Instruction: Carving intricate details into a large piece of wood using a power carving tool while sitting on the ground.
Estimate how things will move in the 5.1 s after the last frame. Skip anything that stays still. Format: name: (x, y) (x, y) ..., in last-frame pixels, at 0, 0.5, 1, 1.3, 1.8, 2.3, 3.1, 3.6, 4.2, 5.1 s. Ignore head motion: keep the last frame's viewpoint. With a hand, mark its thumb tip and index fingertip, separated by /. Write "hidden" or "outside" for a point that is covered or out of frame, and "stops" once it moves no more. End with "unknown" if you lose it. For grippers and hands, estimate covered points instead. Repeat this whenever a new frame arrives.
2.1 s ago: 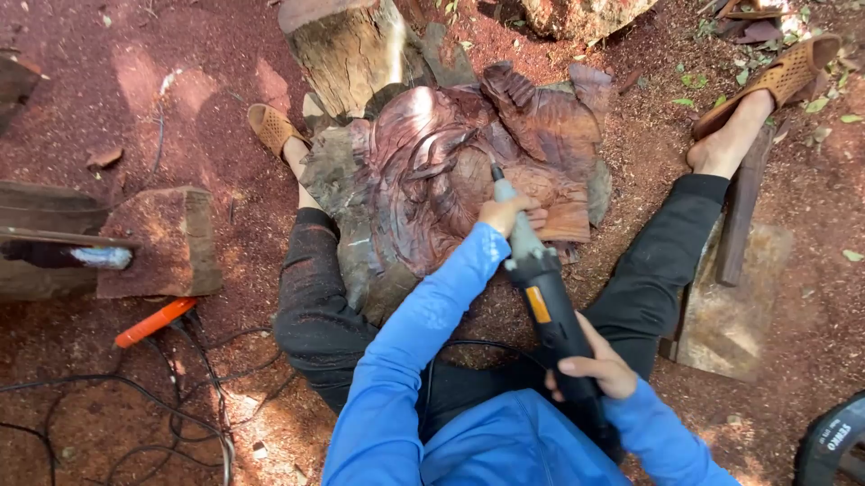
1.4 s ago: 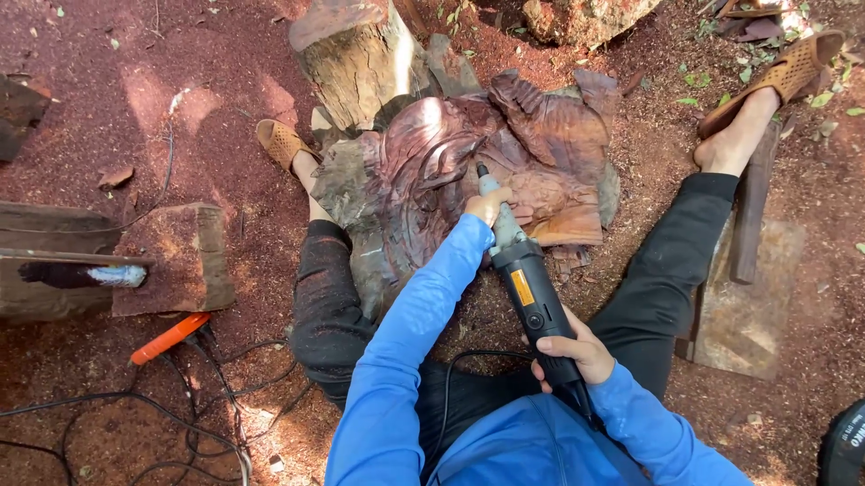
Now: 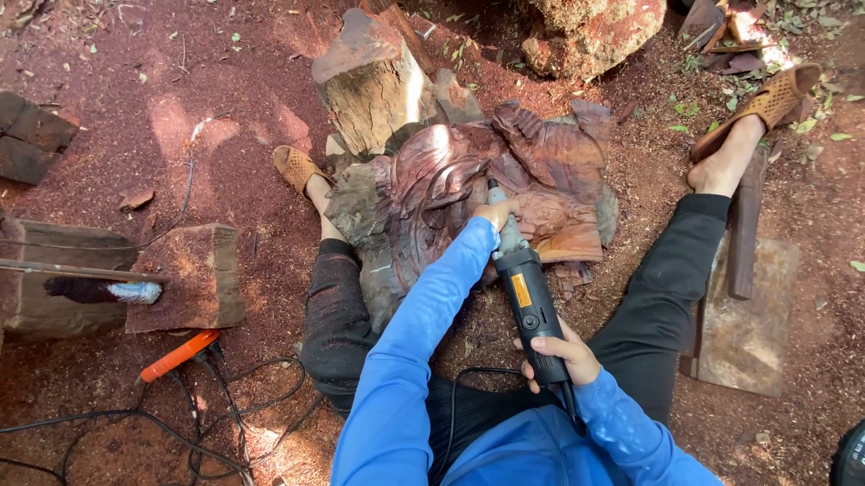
black and grey power carving grinder: (523, 286) (522, 286) (520, 288) (525, 287) (568, 300) (589, 235) (574, 207) (580, 211) (582, 209) (586, 204)
left hand: (519, 205)/(523, 216) (515, 209)/(516, 216) (517, 210)/(518, 220) (520, 211)/(519, 219) (554, 215)/(563, 212) (548, 171)/(559, 172) (533, 151)/(539, 153) (532, 155)/(543, 161) (540, 155)/(541, 158) (531, 161)/(536, 162)
right hand: (536, 343)/(531, 315) (536, 344)/(530, 313) (532, 349)/(522, 318) (542, 349)/(531, 309) (584, 384)/(586, 316) (616, 311)/(619, 230) (612, 280)/(601, 200) (613, 281)/(608, 201) (618, 281)/(611, 201) (651, 269)/(619, 190)

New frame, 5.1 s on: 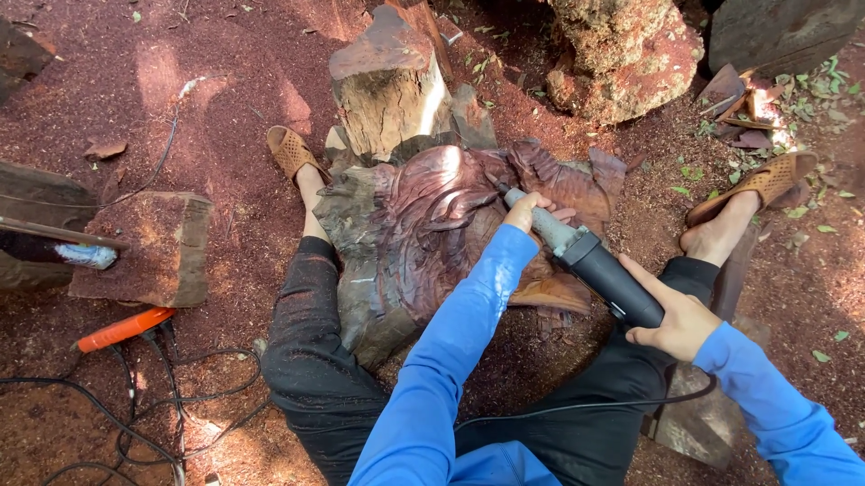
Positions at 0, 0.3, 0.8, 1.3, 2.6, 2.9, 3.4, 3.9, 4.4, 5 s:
black and grey power carving grinder: (588, 258) (589, 257) (588, 256) (588, 255) (594, 265) (587, 258) (587, 256) (592, 246) (583, 228) (581, 225)
left hand: (541, 200)/(546, 201) (541, 202)/(548, 203) (543, 203)/(550, 203) (542, 203)/(547, 204) (551, 206)/(557, 206) (545, 202)/(546, 205) (546, 201)/(547, 204) (539, 183)/(560, 175) (524, 180)/(530, 181) (527, 179)/(531, 182)
right hand: (638, 340)/(624, 254) (645, 338)/(628, 254) (641, 339)/(627, 254) (642, 337)/(626, 254) (635, 349)/(628, 263) (638, 339)/(625, 255) (637, 339)/(624, 255) (658, 327)/(629, 240) (657, 296)/(613, 220) (658, 294)/(612, 218)

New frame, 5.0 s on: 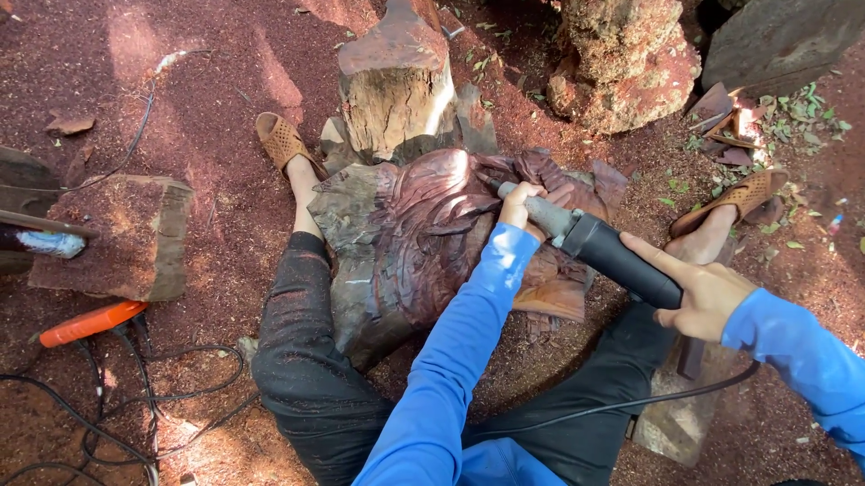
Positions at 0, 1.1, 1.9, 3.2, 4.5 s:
black and grey power carving grinder: (592, 240) (592, 239) (594, 244) (579, 289) (608, 354)
left hand: (534, 187)/(539, 190) (537, 189)/(541, 190) (541, 191)/(543, 194) (553, 218)/(555, 224) (593, 275)/(598, 264)
right hand: (671, 318)/(628, 237) (668, 318)/(626, 233) (663, 327)/(627, 240) (598, 372)/(612, 296) (616, 442)/(639, 365)

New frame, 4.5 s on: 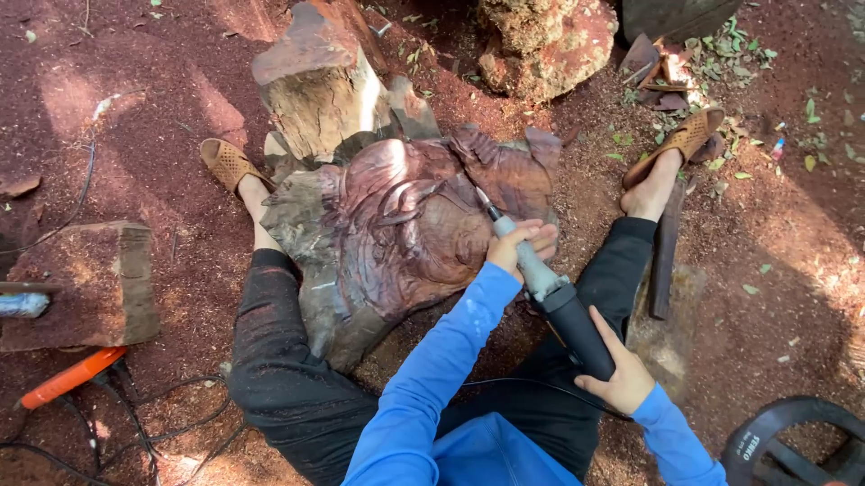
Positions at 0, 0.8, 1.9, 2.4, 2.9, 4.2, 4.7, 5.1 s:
black and grey power carving grinder: (561, 305) (527, 247) (528, 241) (529, 238) (539, 247) (535, 240) (542, 235) (545, 239)
left hand: (532, 233)/(537, 222) (490, 186)/(490, 192) (491, 189)/(491, 191) (486, 184)/(488, 190) (496, 191)/(499, 194) (481, 185)/(485, 190) (489, 184)/(490, 186) (492, 188)/(498, 191)
right hand: (584, 387)/(592, 309) (562, 319)/(559, 262) (570, 312)/(563, 253) (573, 308)/(562, 247) (588, 322)/(577, 258) (598, 311)/(572, 246) (613, 306)/(580, 240) (613, 310)/(581, 243)

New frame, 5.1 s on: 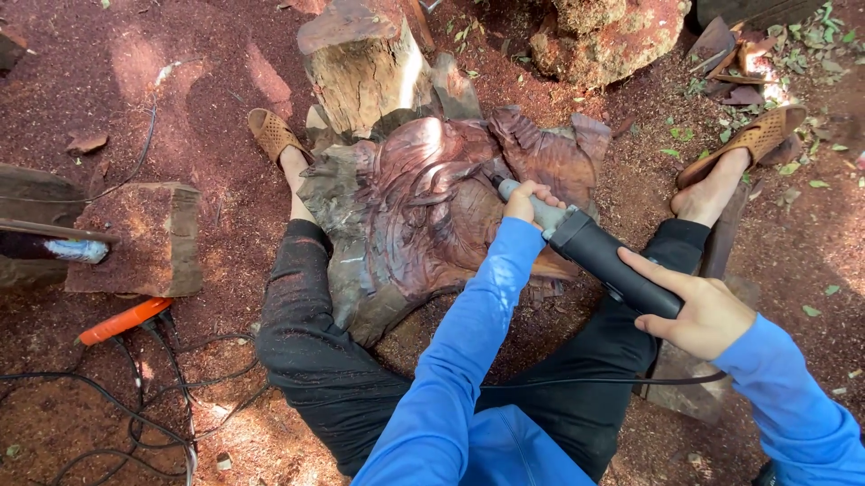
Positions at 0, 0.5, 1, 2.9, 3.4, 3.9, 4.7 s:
black and grey power carving grinder: (585, 243) (589, 250) (631, 336) hidden hidden outside (639, 404)
large reddish wood carving: (443, 208) (443, 208) (443, 208) (435, 201) (391, 258) (387, 237) (372, 238)
left hand: (536, 183)/(541, 186) (542, 191)/(550, 191) (617, 235)/(618, 216) (286, 343)/(319, 345) (217, 366)/(277, 366) (218, 324)/(251, 334) (290, 334)/(307, 331)
right hand: (650, 329)/(624, 253) (657, 341)/(629, 263) (647, 441)/(652, 343) unknown

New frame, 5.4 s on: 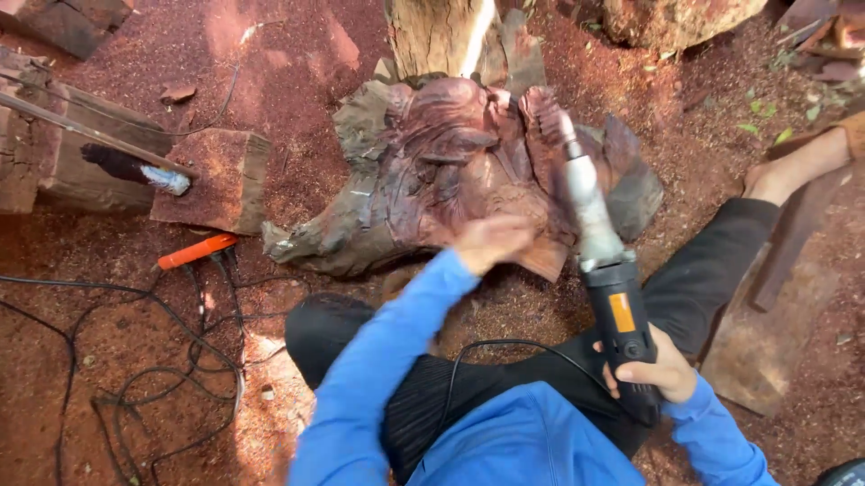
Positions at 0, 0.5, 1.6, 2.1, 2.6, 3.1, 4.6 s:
black and grey power carving grinder: (615, 297) (602, 262) (602, 242) (601, 242) (597, 243) (588, 245) (589, 250)
left hand: (519, 238)/(523, 216) (544, 179)/(551, 177) (530, 173)/(536, 174) (532, 172)/(538, 173) (532, 169)/(534, 173) (529, 170)/(531, 172) (535, 174)/(533, 173)
right hand: (624, 377)/(606, 335) (665, 340)/(643, 266) (657, 299)/(645, 240) (655, 300)/(643, 241) (646, 301)/(636, 242) (638, 302)/(632, 247) (638, 312)/(633, 255)

